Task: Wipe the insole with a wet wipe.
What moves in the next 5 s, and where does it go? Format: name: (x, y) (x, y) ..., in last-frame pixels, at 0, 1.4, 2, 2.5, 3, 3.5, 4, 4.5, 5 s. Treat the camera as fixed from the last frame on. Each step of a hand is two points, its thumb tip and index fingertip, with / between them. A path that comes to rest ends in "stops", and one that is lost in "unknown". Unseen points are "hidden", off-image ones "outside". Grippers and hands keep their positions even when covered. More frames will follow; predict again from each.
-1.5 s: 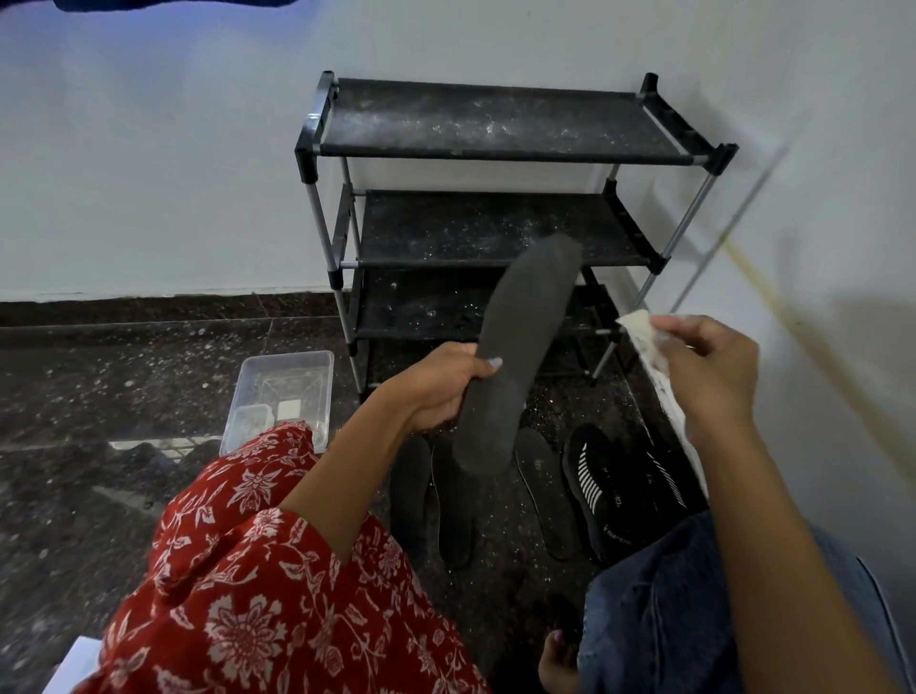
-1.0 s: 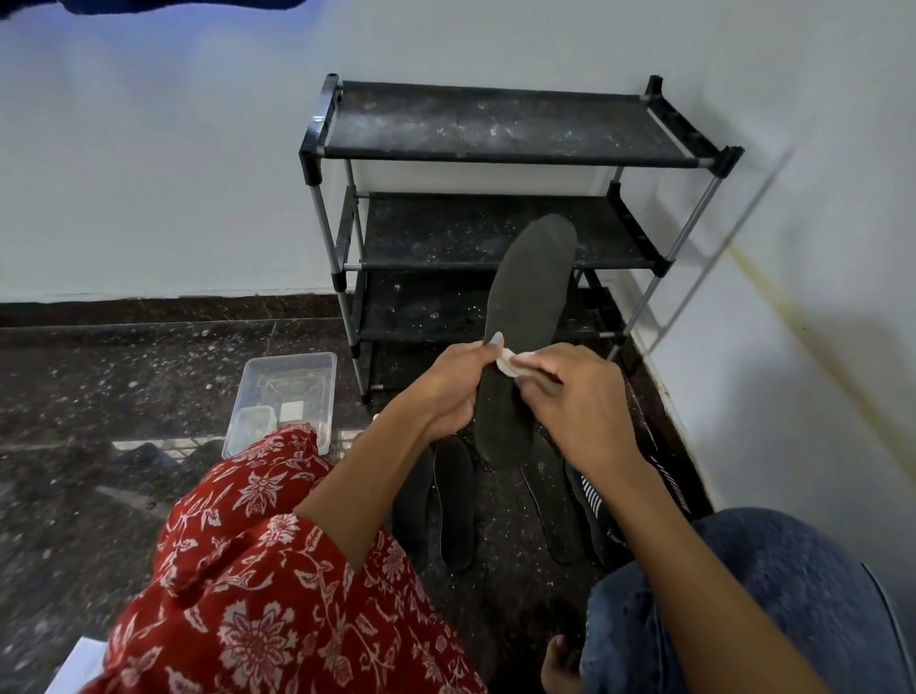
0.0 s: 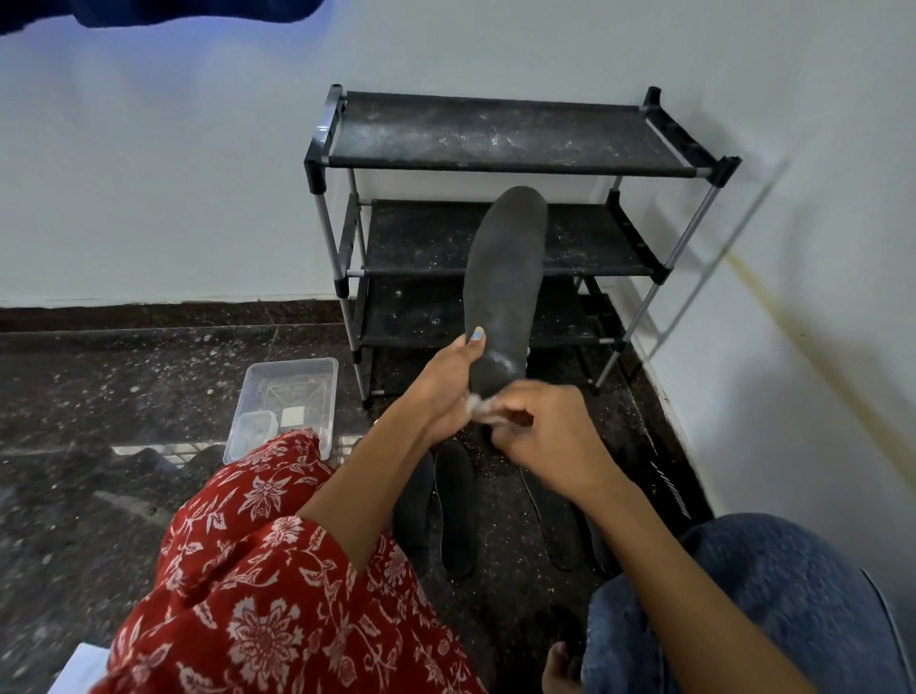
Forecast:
dark grey insole: (501, 315) (471, 311) (465, 311) (485, 322) (482, 326) (501, 339) (502, 336) (490, 336) (489, 328)
white wet wipe: (479, 408) (492, 449) (501, 450) (503, 419) (500, 464) (493, 405) (512, 382) (518, 428) (509, 420)
left hand: (482, 331)/(508, 337) (463, 330)/(483, 321) (460, 333)/(480, 323) (479, 345)/(501, 336) (473, 342)/(497, 337) (482, 354)/(510, 353) (482, 352)/(511, 348) (471, 354)/(493, 351) (471, 351)/(496, 346)
right hand: (492, 426)/(473, 411) (493, 443)/(485, 440) (501, 443)/(497, 432) (522, 427)/(500, 420) (514, 462)/(501, 458) (512, 418)/(494, 405) (531, 395)/(509, 381) (536, 428)/(523, 428) (523, 421)/(510, 417)

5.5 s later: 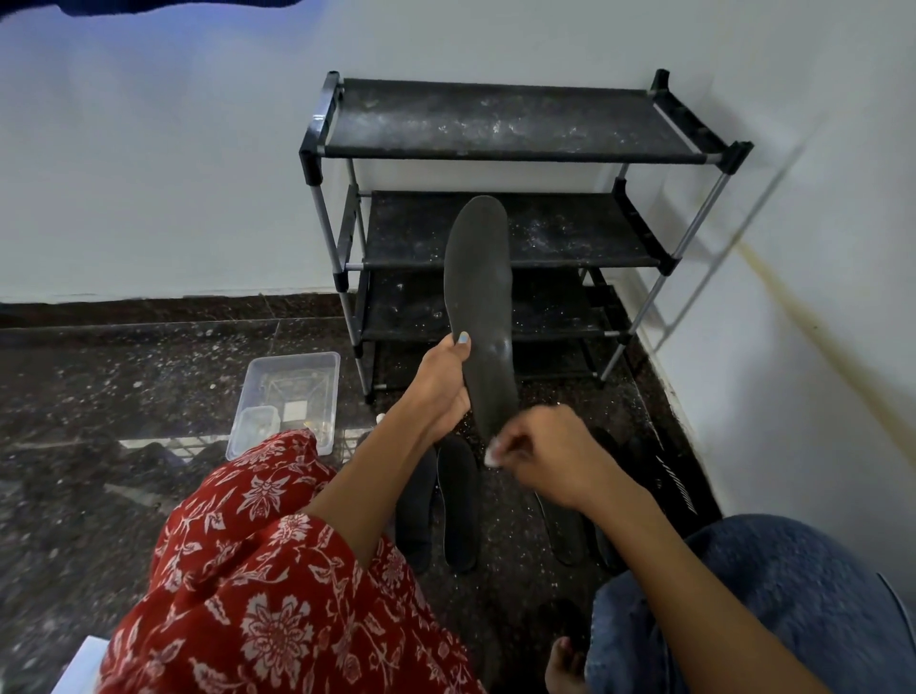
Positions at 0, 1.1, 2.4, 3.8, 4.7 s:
dark grey insole: (484, 321) (486, 332) (485, 329) (499, 352) (513, 352)
white wet wipe: (492, 458) (498, 464) (483, 458) (518, 386) (533, 377)
left hand: (465, 342)/(490, 336) (467, 355)/(491, 349) (469, 353)/(491, 349) (471, 344)/(509, 352) (467, 333)/(492, 355)
right hand: (498, 459)/(488, 455) (510, 465)/(500, 461) (496, 455)/(484, 457) (523, 383)/(516, 372) (538, 376)/(532, 367)

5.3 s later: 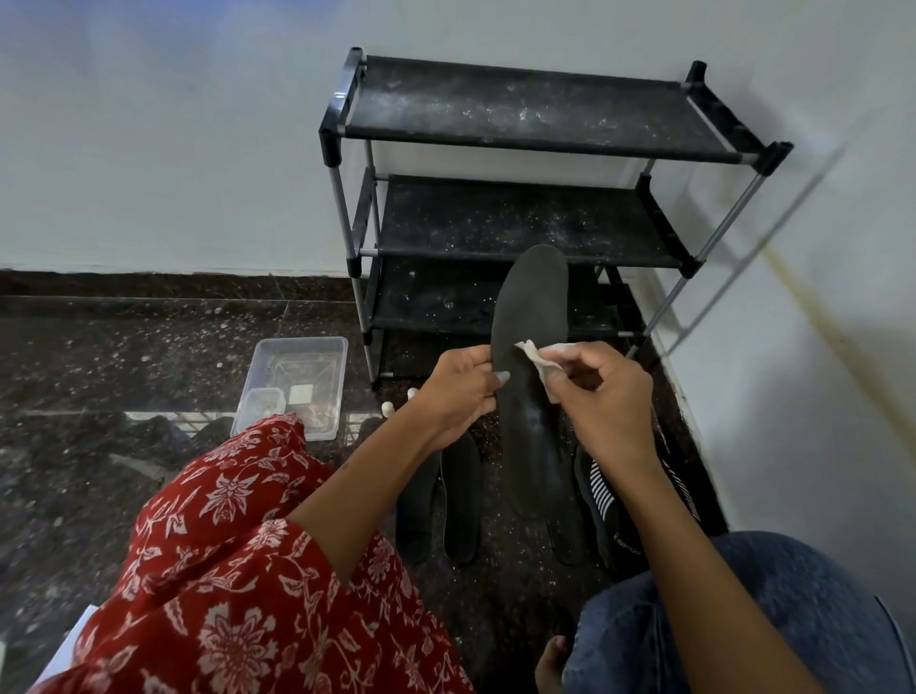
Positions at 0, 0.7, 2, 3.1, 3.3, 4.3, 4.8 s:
dark grey insole: (527, 379) (529, 398) (535, 410) (526, 413) (528, 425) (537, 416) (529, 429)
white wet wipe: (538, 361) (518, 362) (533, 353) (512, 366) (500, 367) (523, 354) (506, 369)
left hand: (510, 377)/(529, 357) (521, 400)/(541, 377) (519, 405)/(541, 383) (514, 409)/(538, 388) (516, 410)/(537, 396) (523, 416)/(542, 386) (521, 419)/(544, 391)
right hand: (547, 367)/(542, 349) (536, 376)/(529, 364) (552, 369)/(543, 355) (532, 381)/(523, 367) (513, 387)/(503, 372) (531, 362)/(528, 345) (514, 384)/(507, 367)

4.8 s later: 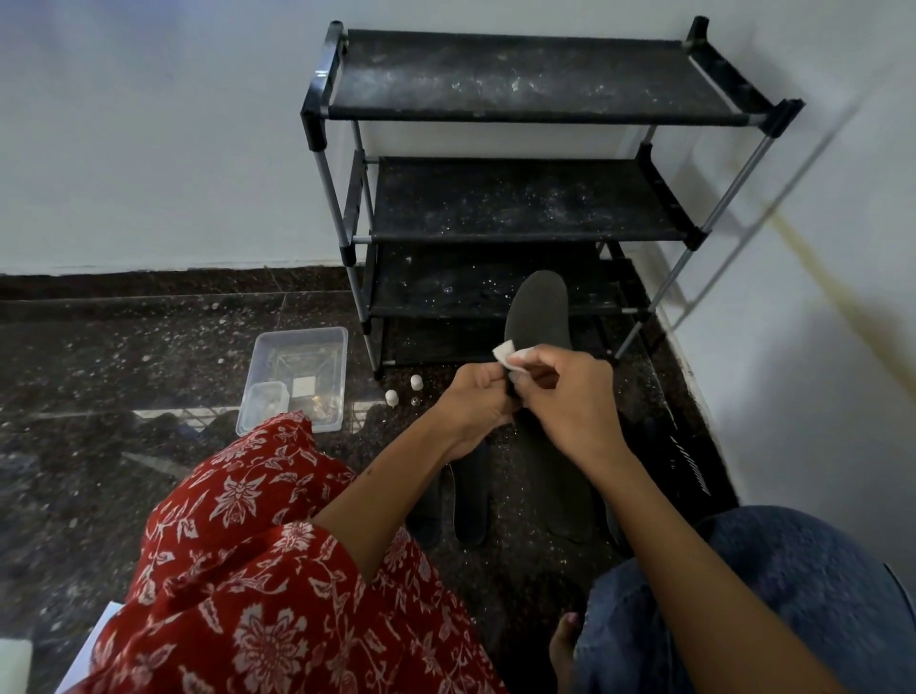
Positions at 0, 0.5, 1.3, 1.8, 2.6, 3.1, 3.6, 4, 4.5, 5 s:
dark grey insole: (534, 415) (534, 400) (528, 387) (531, 403) (537, 396) (530, 411) (528, 419) (537, 413) (524, 439) (513, 473)
white wet wipe: (508, 355) (518, 342) (523, 345) (517, 347) (534, 342) (511, 345) (495, 354) (500, 372) (534, 437) (522, 469)
left hand: (525, 404)/(548, 376) (522, 400)/(540, 371) (518, 401)/(538, 374) (520, 403)/(540, 375) (521, 402)/(539, 372) (522, 405)/(539, 374) (522, 402)/(542, 376) (519, 414)/(535, 388) (508, 429)/(517, 422) (499, 454)/(499, 458)
right hand: (517, 369)/(509, 352) (530, 351)/(523, 336) (535, 357)/(526, 341) (528, 362)/(520, 345) (542, 355)/(538, 338) (519, 366)/(514, 347) (505, 373)/(499, 356) (508, 373)/(504, 350) (533, 439)/(531, 428) (523, 465)/(521, 461)

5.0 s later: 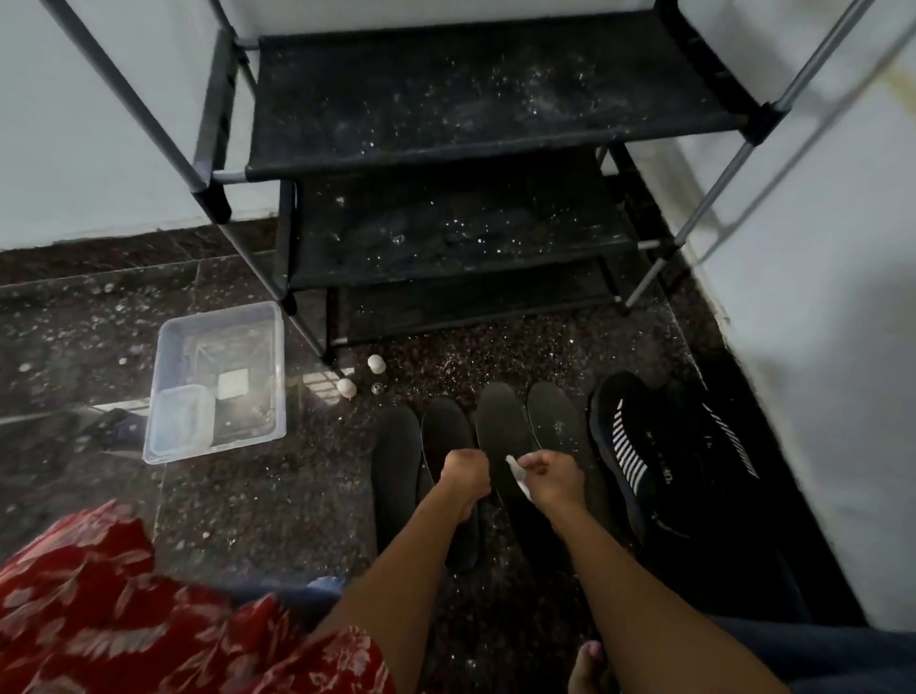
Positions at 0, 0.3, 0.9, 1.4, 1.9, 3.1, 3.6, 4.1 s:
dark grey insole: (508, 465) (507, 467) (516, 491) stops
white wet wipe: (518, 477) (512, 473) (574, 452) (574, 463) (567, 334) (485, 353) (477, 331) (446, 271)
dark grey insole with white specks: (561, 436) (561, 436) (561, 439) (568, 451) (562, 329) (413, 368) (408, 324) (444, 437)
left hand: (486, 461)/(487, 461) (495, 459)/(501, 463) (539, 462)/(552, 465) (542, 459)/(559, 463) (518, 320)/(534, 326) (409, 360)/(451, 329) (398, 314)/(448, 287) (465, 395)/(480, 303)
right hand: (519, 470)/(516, 465) (506, 462)/(511, 464) (576, 458)/(574, 450) (569, 441)/(571, 458) (569, 327)/(571, 325) (498, 340)/(490, 325) (495, 318)/(488, 299) (484, 308)/(454, 264)

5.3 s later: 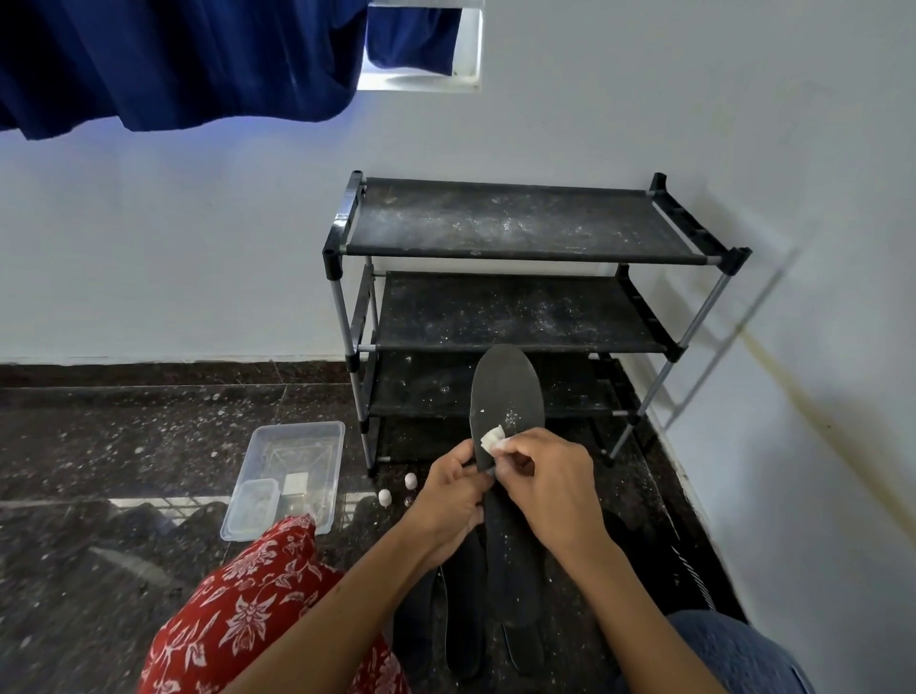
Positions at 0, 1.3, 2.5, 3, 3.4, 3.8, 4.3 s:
white wet wipe: (494, 439) (507, 430) (491, 437) (484, 439) (526, 415) (545, 399) (521, 468)
dark grey insole with white specks: (501, 486) (506, 484) (505, 492) (506, 504) (515, 493) (520, 495) (542, 545)
left hand: (507, 473)/(517, 444) (501, 477)/(520, 445) (503, 484)/(521, 450) (504, 486)/(522, 456) (508, 486)/(525, 454) (512, 489)/(529, 462) (537, 537)/(555, 500)
right hand: (498, 462)/(494, 452) (513, 444)/(503, 424) (499, 450)/(490, 428) (498, 452)/(483, 435) (532, 428)/(526, 411) (550, 412)/(552, 394) (530, 488)/(519, 466)

